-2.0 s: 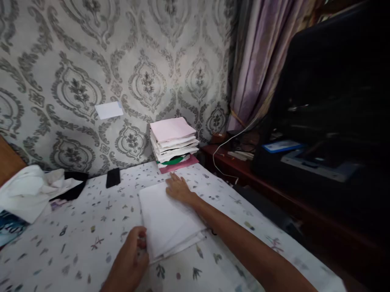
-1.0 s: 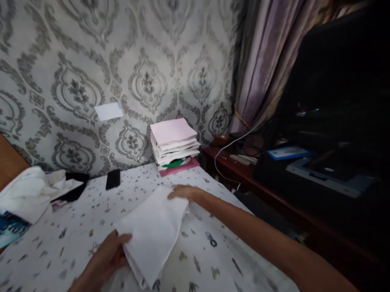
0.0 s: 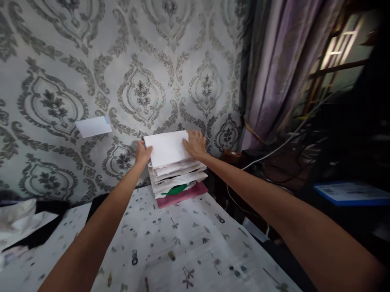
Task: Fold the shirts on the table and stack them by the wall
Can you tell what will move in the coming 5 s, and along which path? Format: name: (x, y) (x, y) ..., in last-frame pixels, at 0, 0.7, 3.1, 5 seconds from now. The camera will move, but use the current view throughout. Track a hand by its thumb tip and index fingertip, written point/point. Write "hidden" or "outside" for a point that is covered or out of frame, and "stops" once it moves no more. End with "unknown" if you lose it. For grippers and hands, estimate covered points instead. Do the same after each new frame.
folded white shirt: (169, 148) (176, 145) (140, 179) (140, 179)
white short-sleeved T-shirt: (18, 223) outside outside hidden
left hand: (151, 146)/(145, 141) outside outside unknown
right hand: (181, 140)/(183, 132) (157, 146)/(161, 140) outside unknown

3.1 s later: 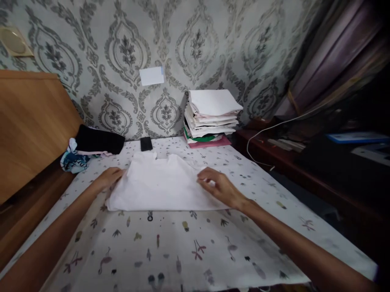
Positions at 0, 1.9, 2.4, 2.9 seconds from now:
white short-sleeved T-shirt: (163, 185) (132, 137) (192, 151) (154, 197)
left hand: (130, 170)/(125, 176) (155, 178)/(145, 162) (82, 168)/(87, 160) (95, 141)/(101, 138)
right hand: (199, 181)/(197, 184) (107, 94)/(113, 90) (261, 26)/(262, 63) (225, 138)/(230, 148)

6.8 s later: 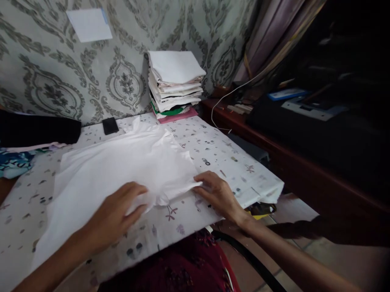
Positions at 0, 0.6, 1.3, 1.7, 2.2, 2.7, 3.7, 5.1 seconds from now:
white short-sleeved T-shirt: (116, 177) (109, 175) (110, 177) (115, 188) (116, 192) (119, 190) (135, 179) (146, 174)
left hand: (142, 205)/(143, 195) (172, 171)/(172, 176) (179, 188)/(186, 182) (188, 219)/(186, 205) (178, 217)/(186, 200) (169, 233)/(170, 231) (164, 127)/(168, 128) (120, 150)/(122, 144)
right hand: (195, 185)/(194, 182) (185, 175)/(187, 171) (207, 202)/(213, 200) (206, 206)/(206, 199) (208, 220)/(209, 223) (205, 202)/(208, 208) (189, 151)/(190, 153) (153, 130)/(152, 131)

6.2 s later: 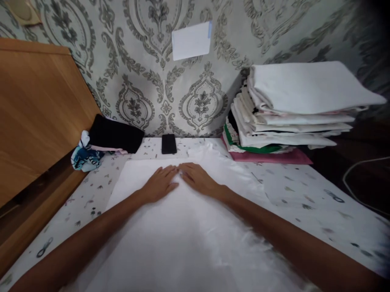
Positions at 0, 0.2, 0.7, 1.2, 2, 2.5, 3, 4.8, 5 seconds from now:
white short-sleeved T-shirt: (177, 223) (172, 224) (179, 237) (186, 231) (188, 236) (174, 234) (178, 222) (170, 239) (171, 242)
left hand: (176, 182)/(176, 170) (147, 170)/(146, 161) (147, 194)/(146, 178) (130, 197)/(135, 183) (123, 193)/(128, 181) (133, 185)/(137, 173) (136, 164)/(139, 157) unknown
right hand: (185, 171)/(178, 165) (184, 174)/(181, 166) (184, 174)/(181, 166) (114, 282)/(111, 249) outside (211, 193)/(208, 180) (209, 149)/(209, 148) (260, 190)/(263, 194) (262, 190)/(261, 191)

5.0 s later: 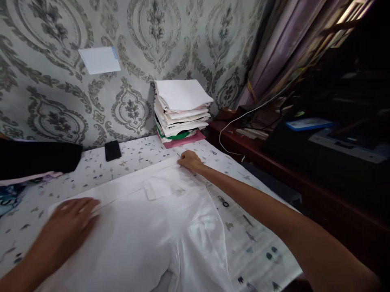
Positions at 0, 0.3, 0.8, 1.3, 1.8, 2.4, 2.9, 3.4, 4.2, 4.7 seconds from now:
white short-sleeved T-shirt: (128, 231) (132, 230) (138, 220) (140, 222) (140, 219) (141, 231) (143, 231) (138, 231) (136, 233) (126, 240)
right hand: (181, 162)/(181, 162) (177, 161)/(173, 161) (184, 157)/(177, 154) (182, 157)/(178, 156) (181, 155)/(178, 156) (171, 168)/(166, 162) (144, 191)/(139, 188) (132, 187)/(126, 186) (162, 162)/(163, 157) (144, 208)/(137, 200)

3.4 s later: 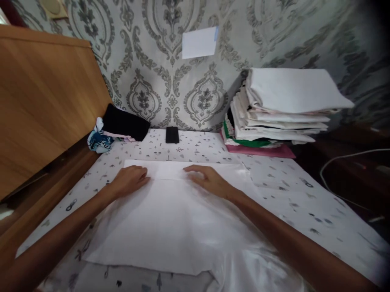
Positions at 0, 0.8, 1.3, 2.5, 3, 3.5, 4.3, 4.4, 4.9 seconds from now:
white short-sleeved T-shirt: (186, 217) (177, 215) (172, 217) (175, 228) (167, 191) (176, 198) (183, 199) (183, 199) (179, 196)
left hand: (150, 176)/(146, 179) (140, 169)/(136, 157) (176, 185)/(179, 172) unknown
right hand: (191, 175)/(184, 171) (224, 164)/(225, 158) (197, 200)/(190, 189) outside (244, 181)/(246, 183) (278, 224)/(284, 238) (286, 233)/(294, 245) stops

